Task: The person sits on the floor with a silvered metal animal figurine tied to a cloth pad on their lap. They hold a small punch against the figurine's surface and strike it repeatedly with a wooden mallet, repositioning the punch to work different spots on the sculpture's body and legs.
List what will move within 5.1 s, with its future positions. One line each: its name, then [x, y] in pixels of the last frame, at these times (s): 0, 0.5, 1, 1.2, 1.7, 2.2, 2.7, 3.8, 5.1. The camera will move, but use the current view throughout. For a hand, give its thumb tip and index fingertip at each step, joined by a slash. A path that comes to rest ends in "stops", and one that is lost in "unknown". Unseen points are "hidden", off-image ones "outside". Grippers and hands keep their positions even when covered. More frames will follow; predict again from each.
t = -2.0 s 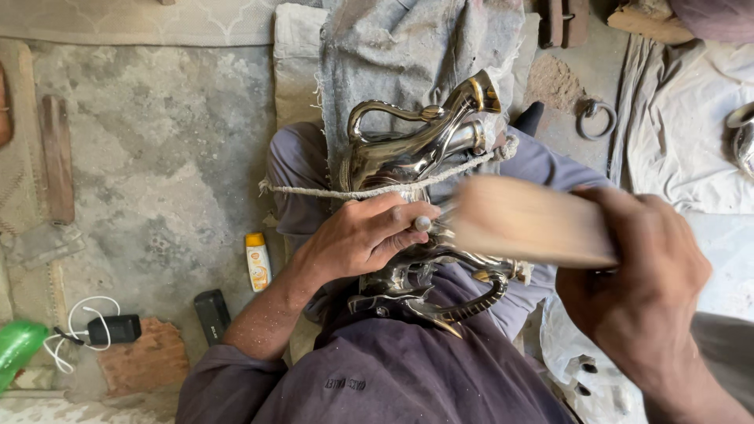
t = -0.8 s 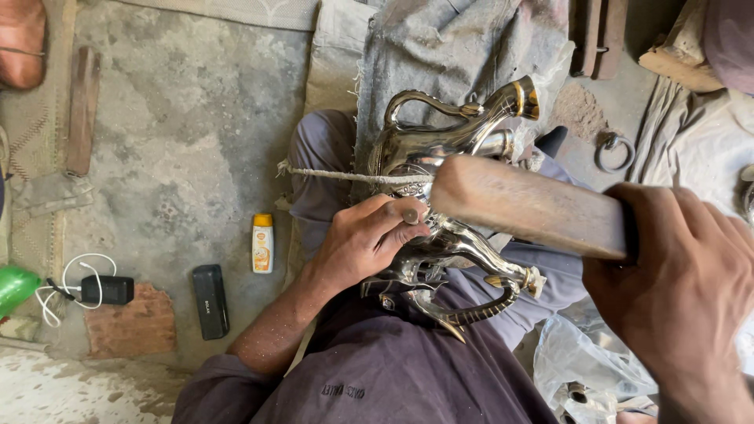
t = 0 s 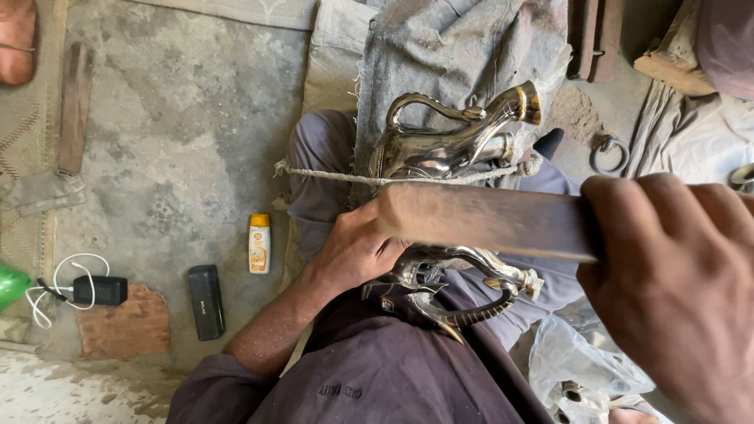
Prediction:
wooden mallet bar: [554, 226] [562, 236] [556, 232] [556, 228] [548, 245] [533, 240] [521, 274] [533, 256] [512, 274]
left hand: [414, 239]/[413, 208] [413, 247]/[412, 213] [402, 239]/[412, 210] [401, 236]/[413, 206] [407, 242]/[414, 215] [402, 245]/[396, 227] [405, 256]/[396, 232] [395, 255]/[399, 231] [396, 255]/[396, 228]
right hand: [587, 232]/[594, 190] [596, 247]/[604, 212] [587, 245]/[584, 189] [599, 223]/[579, 184] [581, 236]/[580, 194] [564, 266]/[559, 186] [550, 254]/[513, 205] [544, 247]/[528, 202] [511, 254]/[539, 200]

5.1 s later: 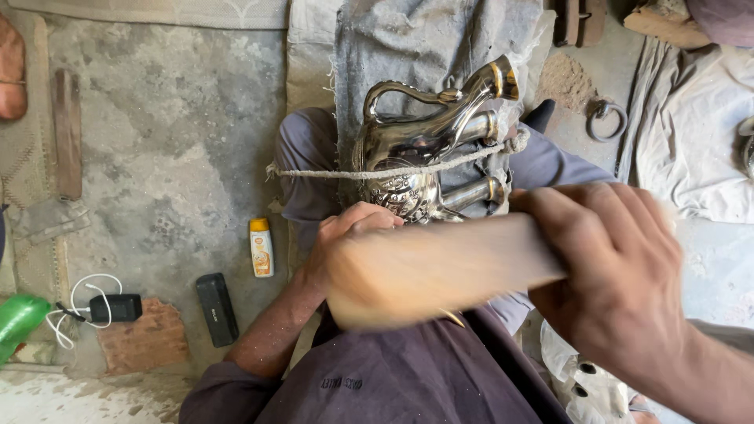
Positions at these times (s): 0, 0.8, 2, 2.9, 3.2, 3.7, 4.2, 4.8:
wooden mallet bar: [501, 256] [561, 251] [545, 219] [544, 235] [546, 228] [535, 259] [532, 244] [506, 239]
left hand: [393, 247]/[390, 220] [379, 242]/[382, 220] [410, 244]/[399, 215] [405, 243]/[400, 207] [403, 238]/[400, 214] [407, 241]/[400, 216] [407, 249]/[391, 224] [417, 259]/[403, 237]
right hand: [499, 235]/[519, 177] [510, 223]/[516, 198] [559, 199]/[556, 173] [562, 230]/[569, 189] [582, 226]/[565, 186] [544, 235]/[550, 191] [526, 225]/[546, 186] [492, 212]/[489, 188]

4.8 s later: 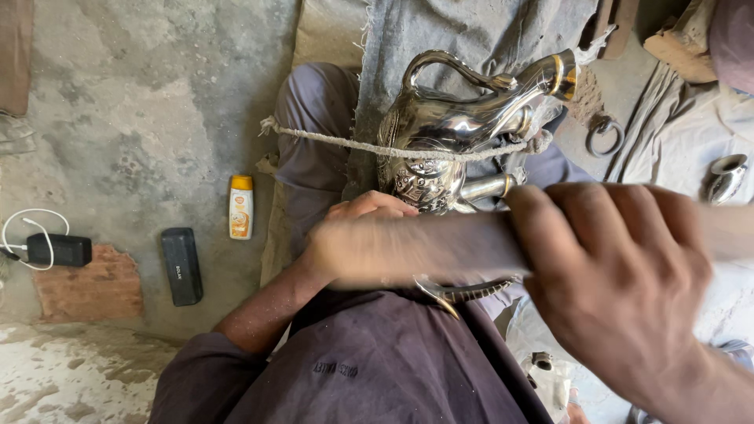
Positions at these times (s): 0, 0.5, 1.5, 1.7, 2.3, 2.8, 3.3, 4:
wooden mallet bar: [530, 241] [533, 235] [455, 262] [453, 256] [495, 222] [447, 230] [481, 236] [537, 242]
left hand: [412, 243]/[406, 220] [398, 242]/[397, 222] [401, 241]/[406, 220] [398, 242]/[403, 222] [394, 227]/[385, 203] [399, 232]/[393, 208] [401, 239]/[394, 219] [402, 246]/[400, 217]
right hand: [519, 212]/[524, 187] [512, 211]/[513, 184] [461, 243]/[480, 201] [467, 239]/[483, 203] [517, 240]/[544, 179] [494, 214]/[491, 156] [484, 216]/[481, 165] [529, 210]/[538, 187]

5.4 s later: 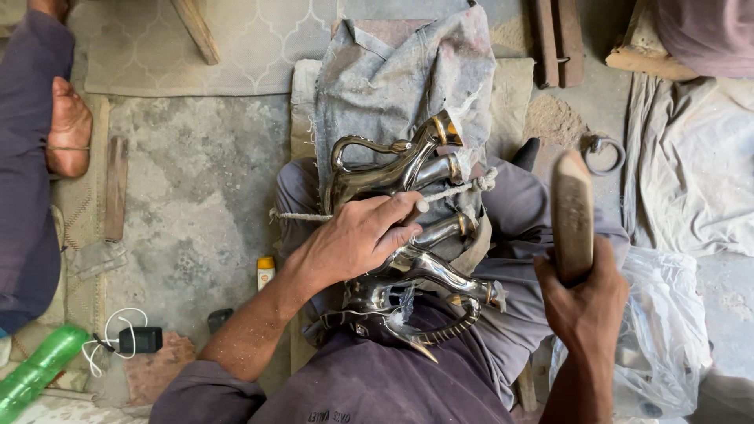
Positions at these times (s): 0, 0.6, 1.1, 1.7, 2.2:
wooden mallet bar: [573, 226] [520, 204] [543, 212] [555, 227] [582, 201]
small metal punch: [415, 213] [415, 202] [395, 197] [419, 234] [428, 223]
left hand: [418, 231]/[418, 197] [414, 227]/[415, 196] [407, 219]/[402, 185] [418, 252]/[421, 225] [421, 245]/[430, 214]
right hand: [542, 258]/[569, 243] [529, 231]/[537, 193] [546, 246]/[556, 210] [576, 243]/[575, 203] [526, 241]/[548, 213]

